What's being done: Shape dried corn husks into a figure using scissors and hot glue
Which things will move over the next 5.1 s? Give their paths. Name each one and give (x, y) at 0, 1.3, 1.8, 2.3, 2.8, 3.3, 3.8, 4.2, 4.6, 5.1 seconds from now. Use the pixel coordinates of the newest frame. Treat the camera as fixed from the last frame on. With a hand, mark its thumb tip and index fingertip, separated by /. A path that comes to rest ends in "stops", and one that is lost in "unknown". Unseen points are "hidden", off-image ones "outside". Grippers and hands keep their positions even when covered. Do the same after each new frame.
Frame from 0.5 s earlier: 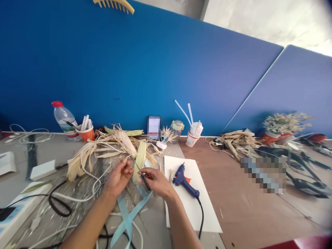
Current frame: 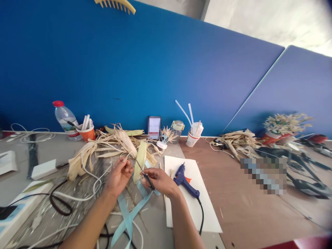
black-handled scissors: (146, 178) (146, 181) (156, 162) (156, 161) stops
thin corn husk strip: (128, 159) (136, 168) (134, 163) (136, 165) (143, 165) (143, 169) (145, 169) (156, 161) (167, 158) (179, 156)
left hand: (127, 160)/(125, 161) (135, 165)/(132, 167) (134, 163)/(133, 163) (138, 165)/(136, 166) (143, 168)/(142, 170) (143, 171)/(142, 173) (144, 172)/(143, 174) (137, 166)/(138, 168) (128, 161)/(129, 161) (145, 173)/(148, 173)
right hand: (142, 181)/(140, 175) (139, 184)/(136, 178) (153, 167)/(155, 159) (155, 167)/(158, 156) (148, 167)/(142, 163) (145, 170)/(142, 172) (147, 169)/(146, 174) (156, 160)/(155, 168) (169, 157)/(169, 164) (186, 154)/(184, 159)

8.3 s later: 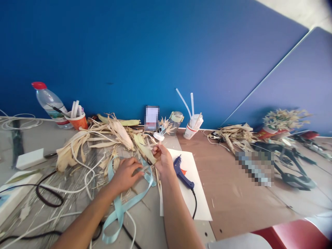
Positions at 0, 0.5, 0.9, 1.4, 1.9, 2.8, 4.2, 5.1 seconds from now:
thin corn husk strip: (156, 145) (154, 147) (151, 146) (122, 170) (129, 162) (154, 145) (157, 145) (157, 148)
wide pale green corn husk: (144, 149) (144, 149) (144, 149) (144, 149) (144, 149) (144, 149) (138, 143) (137, 143)
left hand: (142, 171)/(143, 167) (139, 164)/(140, 165) (126, 153)/(130, 147) (93, 147)/(98, 143) (102, 146)/(102, 142) (125, 148)/(127, 146) (128, 160)/(128, 159) (131, 161)/(134, 157)
right hand: (158, 143)/(158, 147) (156, 145)/(155, 149) (155, 144)/(153, 147) (122, 166)/(124, 171) (130, 157)/(129, 162) (159, 144)/(158, 146) stops

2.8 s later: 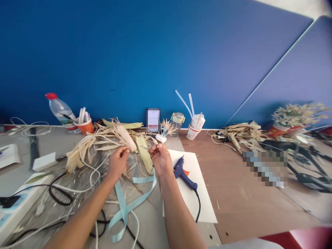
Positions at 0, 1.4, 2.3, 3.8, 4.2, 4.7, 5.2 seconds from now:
thin corn husk strip: (155, 146) (158, 147) (159, 149) (157, 149) (156, 150) (156, 150) (148, 150)
wide pale green corn husk: (144, 154) (137, 145) stops
left hand: (128, 150)/(130, 148) (131, 162)/(131, 161) (134, 163)/(137, 159) (117, 167)/(125, 164) (120, 164)/(123, 167) (122, 167)/(126, 171) (126, 152)/(122, 153)
right hand: (160, 145)/(159, 148) (163, 145)/(161, 148) (163, 146)/(162, 149) (161, 147)/(161, 150) (160, 147)/(160, 150) (160, 147)/(160, 150) (149, 149)/(148, 152)

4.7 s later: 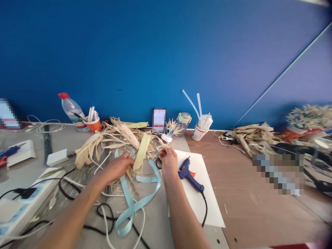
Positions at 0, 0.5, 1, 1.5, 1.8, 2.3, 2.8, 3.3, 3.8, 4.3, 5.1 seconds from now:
thin corn husk strip: (162, 149) (154, 150) (141, 155) (141, 155) (140, 156) (144, 156) stops
left hand: (128, 165)/(132, 169) (133, 151)/(129, 151) (138, 153)/(136, 155) (139, 154)/(138, 156) (138, 154)/(138, 157) (144, 159)/(143, 157) (144, 158)/(143, 163) (143, 159)/(142, 163) (143, 163)/(142, 166) (145, 160)/(145, 164) (144, 161)/(144, 163)
right hand: (167, 146)/(166, 150) (155, 148)/(154, 151) (145, 153)/(143, 156) (146, 153)/(144, 157) (142, 155)/(141, 159) (146, 153)/(145, 157) (145, 154)/(145, 158) (145, 154)/(145, 157) (145, 154)/(143, 157) (146, 152)/(144, 155) (149, 154)/(147, 156)

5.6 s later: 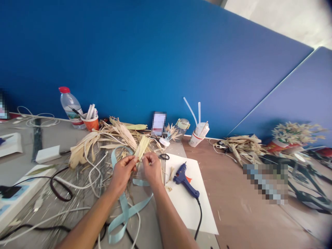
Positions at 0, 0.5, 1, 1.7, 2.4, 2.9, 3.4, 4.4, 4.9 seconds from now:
thin corn husk strip: (141, 158) (142, 157) (139, 159) (140, 159) (142, 159) (142, 160) (136, 157) (121, 149) (146, 162)
left hand: (138, 158)/(138, 158) (137, 158)/(137, 160) (138, 159)/(139, 160) (138, 159)/(138, 161) (140, 162)/(142, 161) (142, 163)/(144, 163) (133, 155)/(134, 156) (122, 152)/(124, 151) (144, 164)/(149, 164)
right hand: (145, 157)/(143, 160) (149, 155)/(146, 155) (140, 162)/(139, 154) (144, 158)/(141, 157) (145, 159)/(141, 160) (145, 160)/(141, 161) (141, 161)/(139, 160) (122, 179)/(118, 176) unknown

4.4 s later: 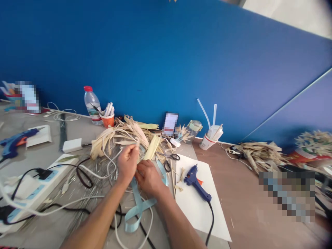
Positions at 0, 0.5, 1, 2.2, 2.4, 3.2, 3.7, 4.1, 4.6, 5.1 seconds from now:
thin corn husk strip: (137, 145) (161, 159) (172, 169) (137, 151) (128, 147) (135, 152) (132, 142) (148, 150) (158, 154) (149, 154)
light blue ribbon: (140, 207) (140, 207) (140, 207) (140, 205) (140, 205) (149, 200) stops
broad pinkish dried corn husk: (139, 134) (139, 134) (139, 134) (142, 130) (143, 129) (155, 133) stops
left hand: (137, 148)/(139, 148) (160, 161)/(164, 160) (166, 169)/(173, 169) (135, 155)/(137, 155) (127, 152)/(130, 150) (132, 151)/(131, 151) (134, 146)/(133, 145) (147, 150)/(146, 150) (155, 155)/(153, 154) (150, 153)/(148, 151)

